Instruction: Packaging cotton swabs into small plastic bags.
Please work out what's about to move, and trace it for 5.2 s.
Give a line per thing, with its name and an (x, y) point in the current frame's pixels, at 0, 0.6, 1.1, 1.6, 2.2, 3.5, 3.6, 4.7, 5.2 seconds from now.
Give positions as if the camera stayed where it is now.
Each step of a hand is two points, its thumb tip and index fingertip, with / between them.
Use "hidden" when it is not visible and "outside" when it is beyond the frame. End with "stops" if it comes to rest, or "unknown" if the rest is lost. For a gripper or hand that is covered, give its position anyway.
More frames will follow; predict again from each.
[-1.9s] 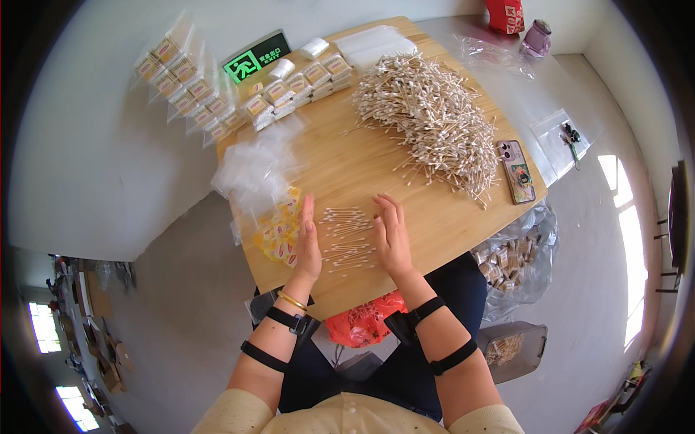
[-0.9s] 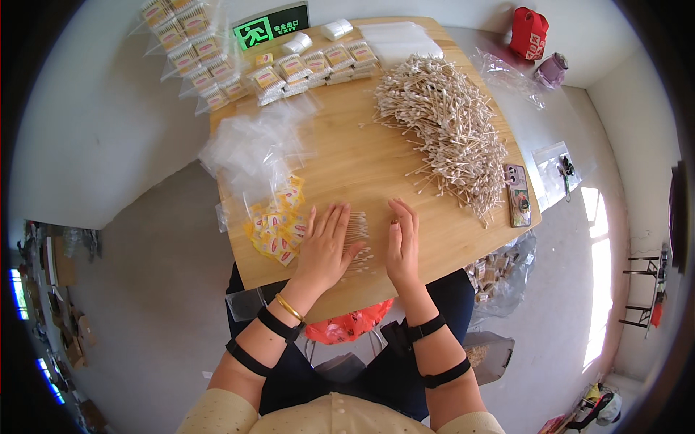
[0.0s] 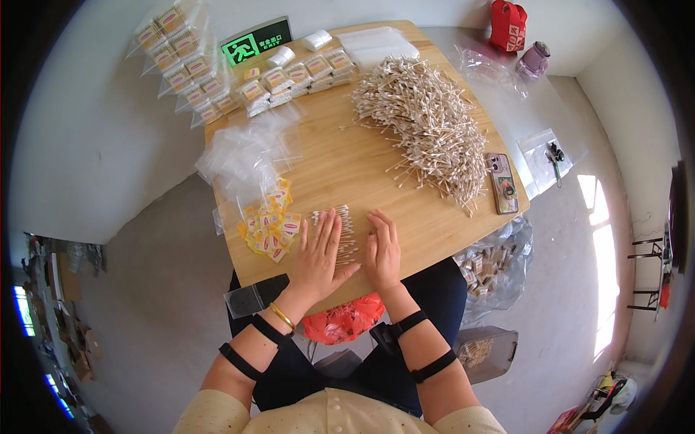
right hand: (373, 236)/(371, 217) (372, 235)/(370, 217) (350, 241)/(348, 214) (385, 235)/(383, 212) (383, 235)/(381, 215) (403, 174)/(400, 155) (402, 174)/(401, 157) (370, 136)/(362, 126) (370, 168)/(366, 157)

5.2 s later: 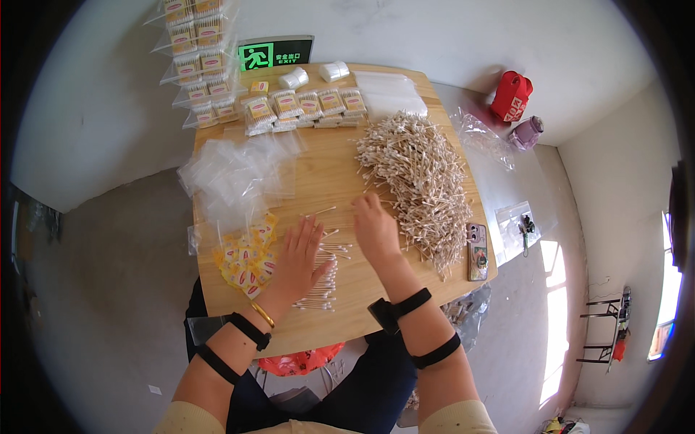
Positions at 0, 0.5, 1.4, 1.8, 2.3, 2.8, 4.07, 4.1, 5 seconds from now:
small bunch of loose cotton swabs: hidden (367, 189) (339, 214) (338, 224) (324, 224) (326, 235) stops
left hand: (334, 264)/(320, 225) (311, 235)/(319, 215) (321, 244)/(321, 220) (334, 247)/(328, 213) (317, 229)/(314, 207) (312, 239)/(312, 220) (303, 228)/(298, 227) (300, 226)/(295, 224) (310, 228)/(311, 225)
right hand: (358, 219)/(356, 208) (372, 199)/(367, 189) (356, 214)/(352, 199) (358, 224)/(357, 203) (341, 212)/(327, 198) (338, 226)/(338, 219) (342, 229)/(342, 225) (342, 229)/(342, 225) (348, 232)/(350, 229)

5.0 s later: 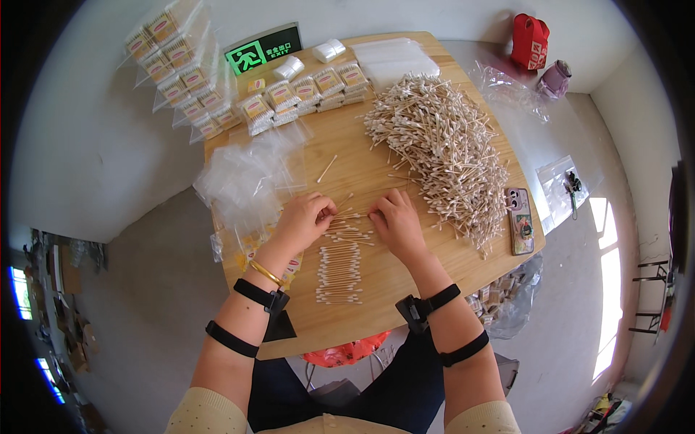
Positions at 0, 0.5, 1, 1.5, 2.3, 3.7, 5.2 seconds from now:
row of cotton swabs: (340, 271) (340, 271) (340, 271) (340, 271) (340, 262) (342, 259) (341, 256)
left hand: (330, 217)/(331, 213) (329, 221)/(325, 215) (326, 224)/(324, 216) (324, 218)/(324, 211) (355, 253)/(342, 213) (332, 215)/(344, 189) (365, 259)/(341, 213)
right hand: (373, 215)/(374, 212) (365, 215)/(366, 213) (367, 213)/(366, 211) (366, 213)/(366, 211) (378, 213)/(380, 210) (382, 220)/(377, 203) (391, 225)/(392, 207)

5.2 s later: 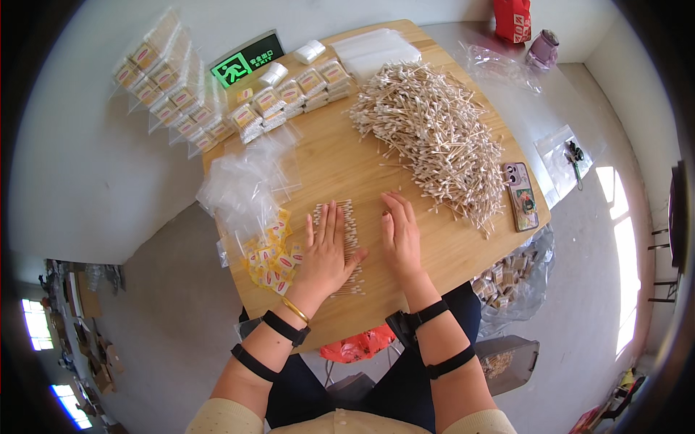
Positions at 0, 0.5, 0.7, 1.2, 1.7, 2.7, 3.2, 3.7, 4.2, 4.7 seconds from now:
few loose cotton swabs: hidden hidden hidden hidden hidden (360, 159) (359, 179) (361, 180) (348, 186) (341, 189)
right hand: (386, 214)/(385, 196) (383, 215)/(380, 198) (382, 214)/(380, 198) (385, 215)/(384, 200) (399, 230)/(401, 205) (354, 179)/(353, 175) (370, 186)/(364, 150) (378, 186)/(375, 174) (382, 171)/(382, 168) (373, 182)/(362, 167)

